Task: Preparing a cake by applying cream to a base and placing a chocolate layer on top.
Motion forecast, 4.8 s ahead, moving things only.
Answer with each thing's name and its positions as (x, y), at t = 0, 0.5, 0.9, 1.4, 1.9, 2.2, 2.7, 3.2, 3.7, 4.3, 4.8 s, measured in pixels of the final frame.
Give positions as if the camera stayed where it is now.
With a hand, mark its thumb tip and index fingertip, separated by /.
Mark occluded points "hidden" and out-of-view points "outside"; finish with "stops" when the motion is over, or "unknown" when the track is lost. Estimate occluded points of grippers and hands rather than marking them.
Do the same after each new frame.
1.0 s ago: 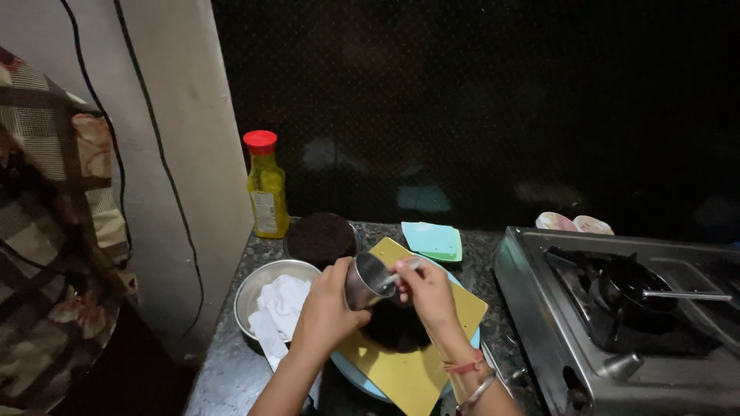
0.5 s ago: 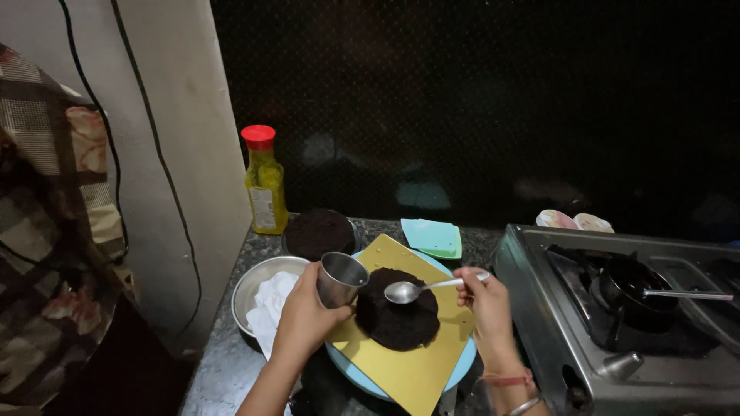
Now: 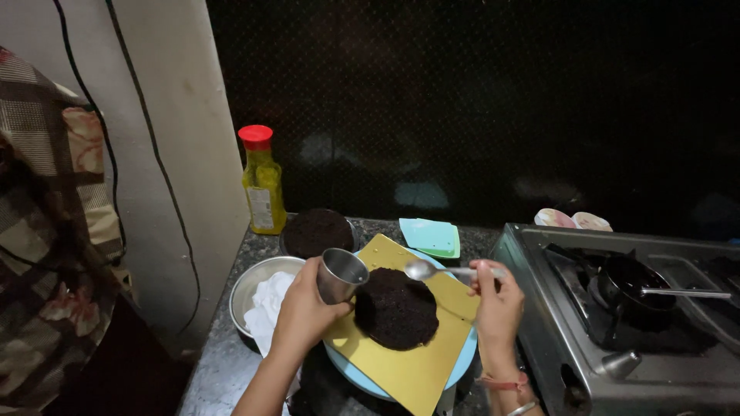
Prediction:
steel cup: (341, 275) (359, 278) (339, 276) (338, 277) (340, 279) (348, 285) (339, 283) (337, 282) (341, 282) (352, 278) (344, 280)
metal spoon: (449, 270) (399, 274) (423, 273) (403, 276) (405, 263) (394, 266) (398, 268) (411, 282) (416, 256) (400, 267) (421, 281)
left hand: (348, 307)/(325, 260) (361, 315)/(347, 261) (346, 309)/(322, 262) (350, 309)/(325, 263) (349, 310)/(325, 263) (354, 320)/(333, 267) (348, 318)/(326, 268) (348, 314)/(321, 271) (345, 315)/(323, 267) (357, 316)/(338, 264) (351, 313)/(328, 267)
right hand: (482, 264)/(472, 265) (412, 261)/(402, 266) (455, 261)/(444, 264) (431, 258)/(422, 263) (429, 249)/(422, 253) (421, 245)/(411, 252) (437, 250)/(427, 255) (440, 267)/(432, 272) (450, 247)/(440, 249) (432, 249)/(423, 255) (450, 265)/(442, 270)

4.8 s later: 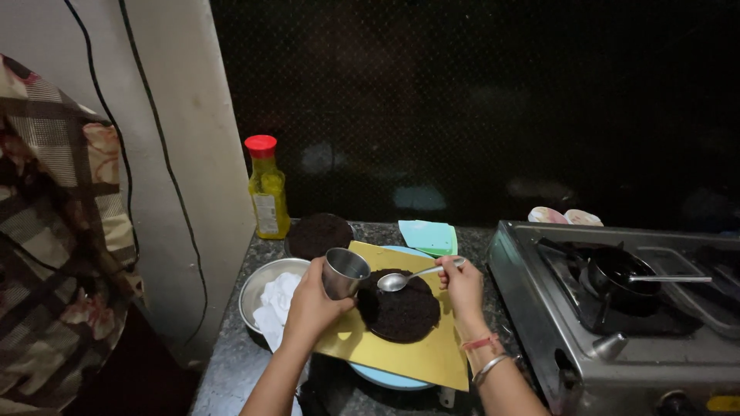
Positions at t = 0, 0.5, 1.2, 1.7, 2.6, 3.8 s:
steel cup: (345, 273) (345, 276) (350, 271) (346, 272) (365, 265) (338, 270)
metal spoon: (419, 274) (409, 256) (396, 259) (422, 273) (391, 252) (400, 267)
left hand: (353, 303)/(330, 261) (352, 306)/(330, 262) (355, 302)/(337, 258) (355, 302)/(331, 260) (364, 296)/(351, 248) (344, 300)/(321, 257)
right hand: (445, 258)/(438, 264) (434, 242)/(427, 246) (427, 240)/(419, 247) (451, 258)/(443, 263) (392, 243)/(386, 250) (424, 249)/(418, 255)

